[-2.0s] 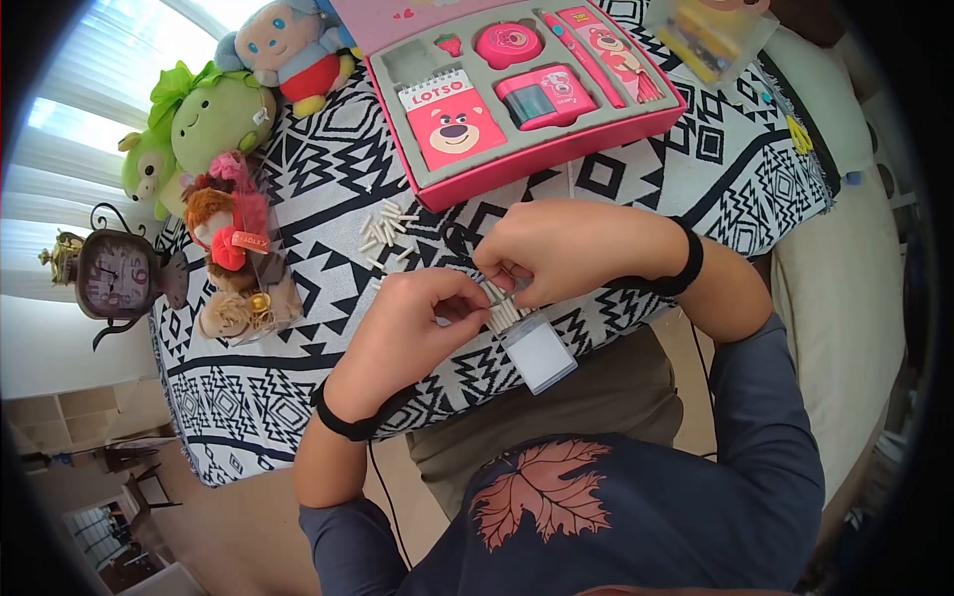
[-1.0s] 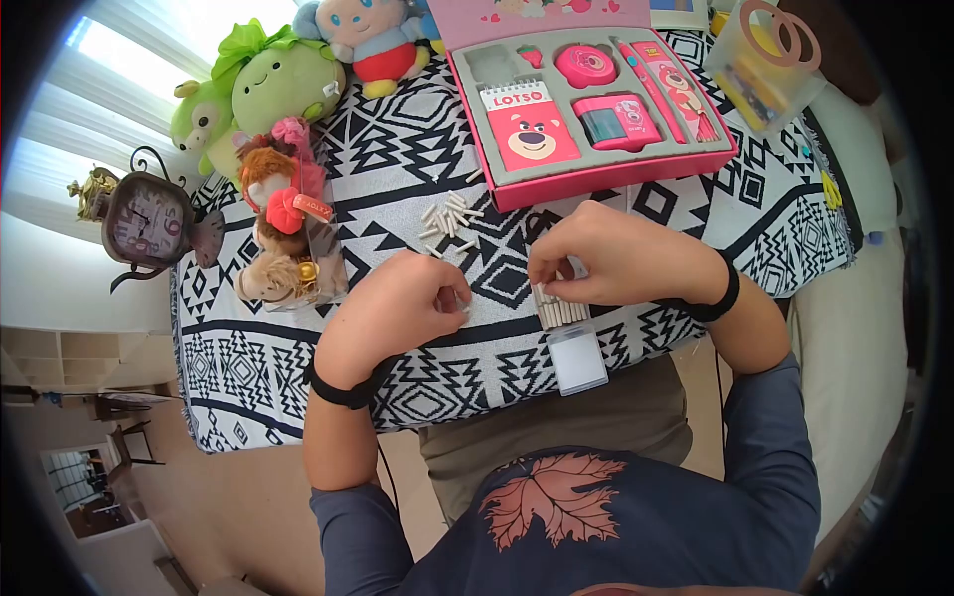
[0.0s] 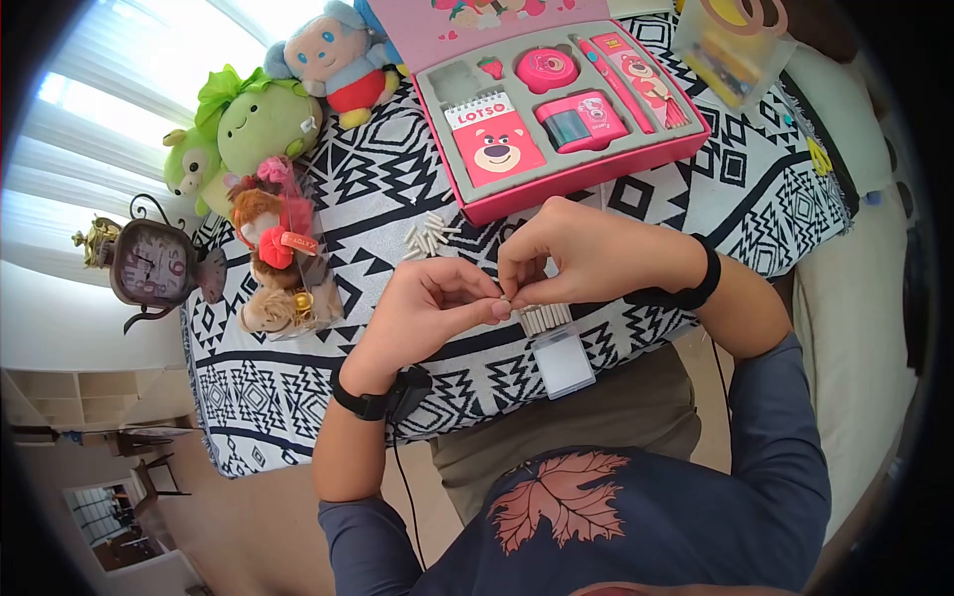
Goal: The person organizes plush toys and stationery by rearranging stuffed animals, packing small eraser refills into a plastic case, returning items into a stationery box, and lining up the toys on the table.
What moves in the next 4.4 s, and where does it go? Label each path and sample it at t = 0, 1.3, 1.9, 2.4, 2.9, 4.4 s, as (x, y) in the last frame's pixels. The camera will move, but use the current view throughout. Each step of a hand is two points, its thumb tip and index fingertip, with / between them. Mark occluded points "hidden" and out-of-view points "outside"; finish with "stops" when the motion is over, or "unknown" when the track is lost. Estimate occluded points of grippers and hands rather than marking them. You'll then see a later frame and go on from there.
small white eraser refill: hidden (464, 273) (515, 294) (525, 291) hidden hidden
left hand: (505, 307)/(502, 291) (464, 281)/(459, 274) (514, 306)/(509, 292) (510, 292)/(505, 281) (515, 289)/(512, 284) (514, 292)/(513, 286)
right hand: (520, 312)/(512, 294) (505, 274)/(499, 253) (528, 304)/(516, 283) (557, 284)/(550, 284) (550, 283)/(546, 286) (548, 284)/(546, 283)

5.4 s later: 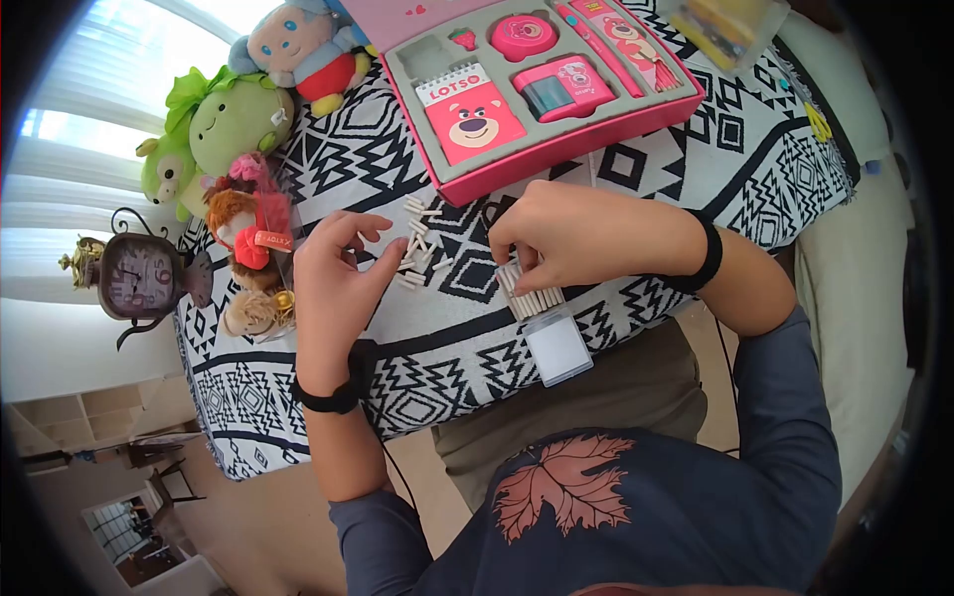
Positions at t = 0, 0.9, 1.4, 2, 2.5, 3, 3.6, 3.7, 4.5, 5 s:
small white eraser refill: hidden (453, 254) (493, 256) hidden hidden hidden hidden hidden hidden hidden
small white eraser refill: hidden hidden hidden (439, 243) (515, 279) (510, 268) hidden hidden hidden hidden
small white eraser refill: hidden hidden hidden hidden hidden hidden (429, 244) (423, 242) (471, 256) (482, 264)
left hand: (395, 240)/(381, 228) (444, 260)/(449, 246) (476, 260)/(476, 250) (439, 242)/(431, 240) (507, 288)/(504, 279) (508, 283)/(501, 279) (436, 248)/(431, 236) (428, 246)/(423, 237) (475, 264)/(471, 248) (488, 274)/(482, 240)
right hand: (524, 282)/(512, 262) (507, 275)/(477, 268) (498, 268)/(492, 255) (506, 255)/(502, 245) (537, 269)/(531, 267) (532, 270)/(528, 262) (507, 251)/(471, 241) (507, 254)/(471, 244) (508, 254)/(506, 243) (506, 252)/(508, 241)

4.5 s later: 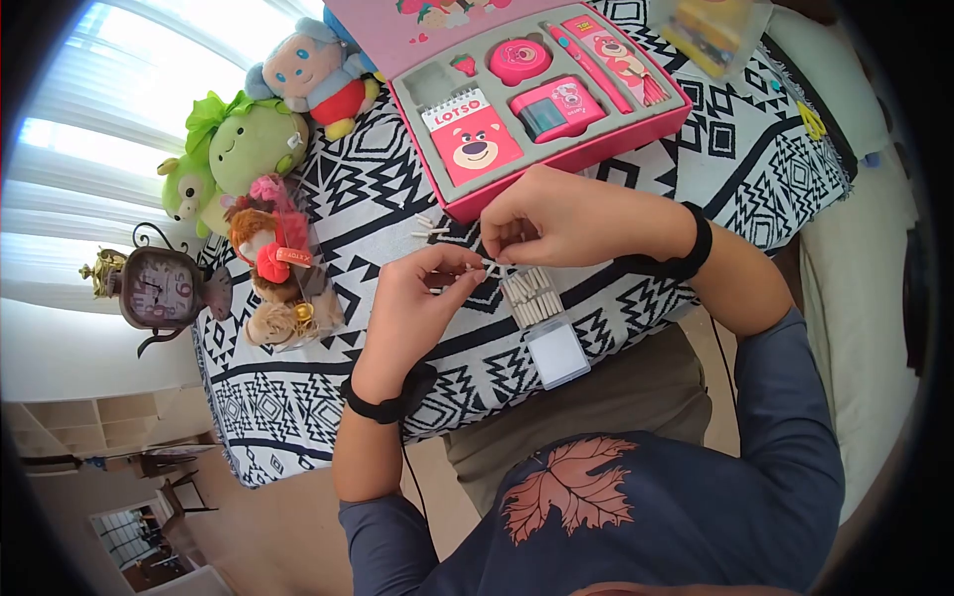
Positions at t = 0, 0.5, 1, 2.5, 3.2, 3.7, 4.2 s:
small white eraser refill: (475, 270) (486, 276) (492, 290) (510, 299) (516, 296) hidden hidden
left hand: (479, 277)/(476, 262) (491, 286)/(485, 254) (499, 300)/(485, 281) (506, 307)/(488, 287) (513, 313)/(508, 298) (484, 288)/(475, 276) (445, 296)/(434, 286)
right hand: (508, 266)/(506, 256) (506, 264)/(508, 254) (529, 277)/(526, 269) (531, 273)/(532, 264) (538, 273)/(540, 265) (508, 289)/(499, 277) (505, 314)/(495, 293)

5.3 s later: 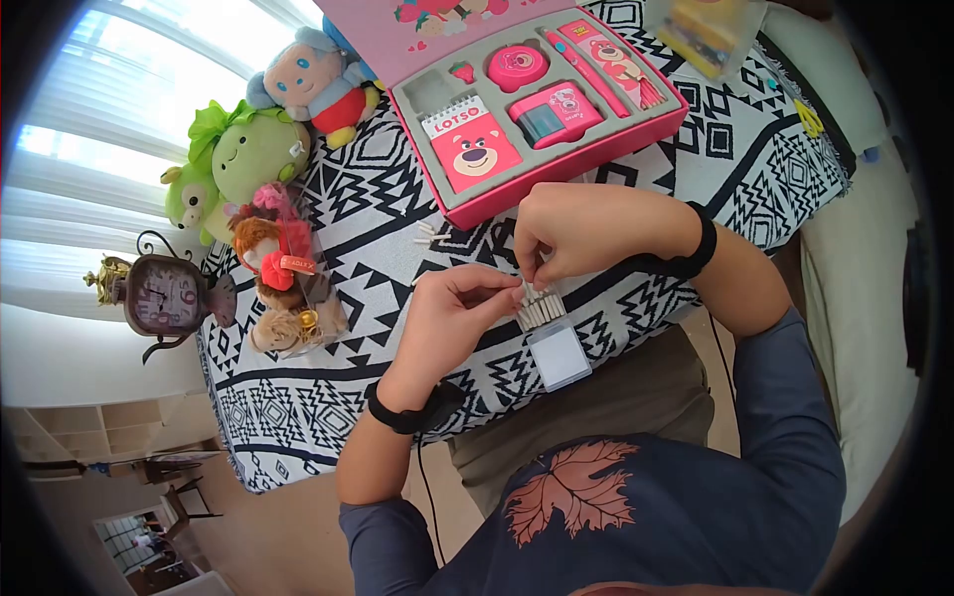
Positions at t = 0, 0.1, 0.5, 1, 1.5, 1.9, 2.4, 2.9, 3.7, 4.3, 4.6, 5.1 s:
small white eraser refill: hidden hidden hidden (434, 296) (492, 283) (509, 303) hidden hidden hidden hidden hidden hidden
left hand: (517, 298)/(518, 289) (520, 291)/(520, 284) (515, 305)/(516, 293) (429, 310)/(418, 294) (482, 296)/(481, 288) (496, 315)/(493, 305) (497, 323)/(500, 312) (501, 328)/(501, 318) unknown
right hand: (548, 278)/(542, 274) (548, 278)/(542, 271) (552, 282)/(540, 273) (519, 269)/(513, 262) (513, 289)/(502, 280) (528, 304)/(527, 297) (539, 312)/(539, 304) (528, 312)/(524, 305) (556, 313)/(546, 318) (519, 311)/(505, 294) (538, 309)/(533, 306) (551, 313)/(555, 303)

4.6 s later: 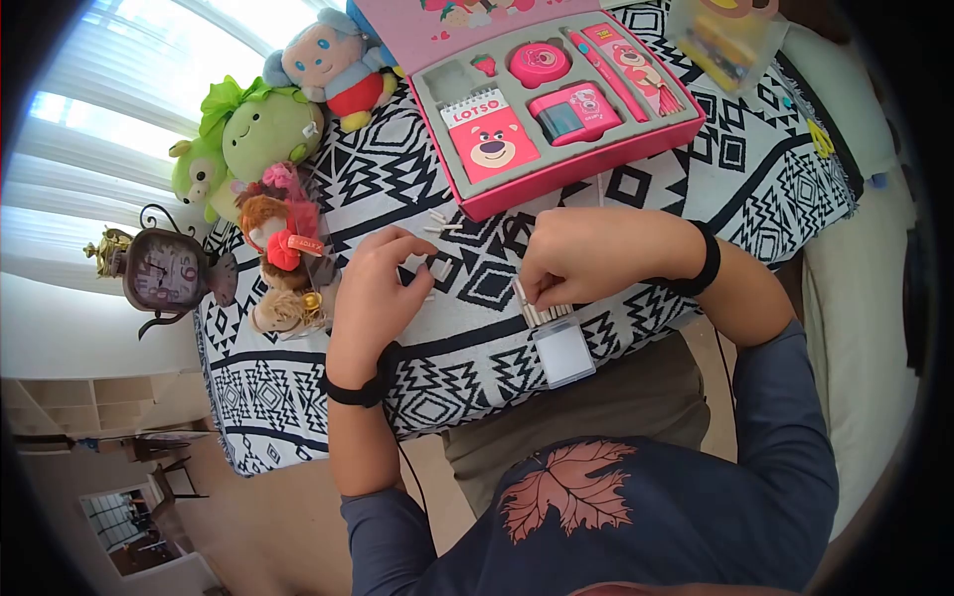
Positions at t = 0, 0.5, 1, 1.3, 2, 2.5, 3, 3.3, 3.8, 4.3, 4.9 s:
small white eraser refill: hidden (449, 264) (499, 293) (508, 300) (523, 302) hidden hidden hidden hidden hidden hidden
left hand: (424, 269)/(427, 251) (445, 273)/(442, 265) (494, 305)/(500, 290) (503, 313)/(505, 297) (509, 311)/(514, 301) (510, 324)/(517, 306) (515, 321)/(519, 309) (513, 329)/(522, 312) (511, 330)/(521, 314) (421, 251)/(417, 230) (433, 249)/(430, 234)
right hand: (547, 305)/(543, 301) (560, 310)/(563, 300) (564, 312)/(559, 312) (553, 317)/(551, 308) (534, 311)/(536, 292) (543, 304)/(539, 302) (546, 309)/(543, 307) (548, 309)/(541, 308) (557, 313)/(547, 317) (551, 321)/(540, 324) (518, 279)/(508, 273)

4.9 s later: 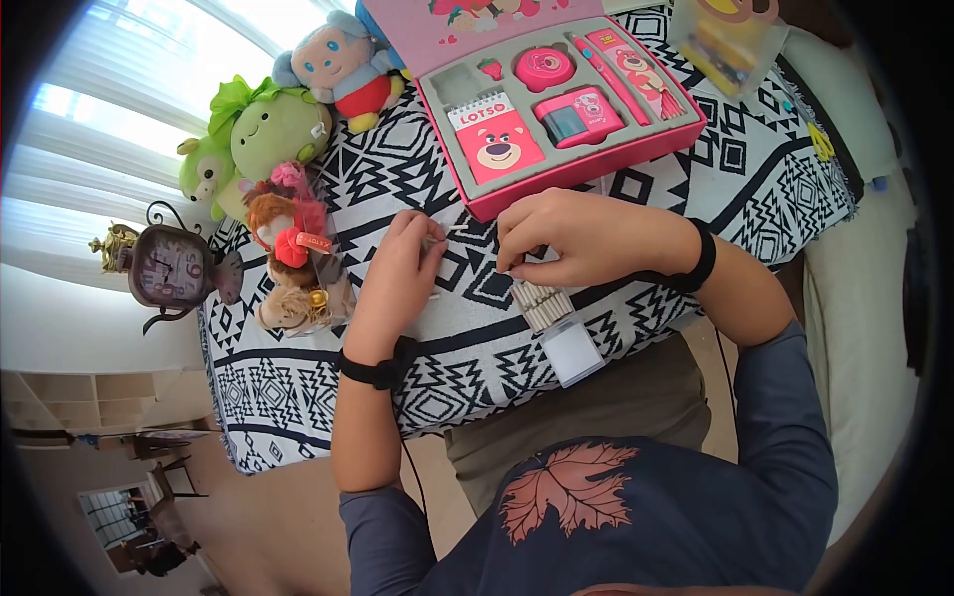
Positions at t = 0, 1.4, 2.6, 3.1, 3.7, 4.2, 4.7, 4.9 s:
left hand: (440, 248)/(436, 234) (525, 311)/(526, 299) (505, 325)/(539, 315) (509, 329)/(547, 317) (510, 329)/(541, 324) (508, 328)/(538, 322) (454, 208)/(447, 183) (460, 208)/(450, 193)
right hand: (523, 277)/(514, 272) (562, 295)/(553, 300) (571, 306)/(557, 313) (571, 302)/(561, 307) (579, 300)/(570, 310) (574, 298)/(564, 309) (538, 276)/(525, 281) (535, 268)/(520, 269)

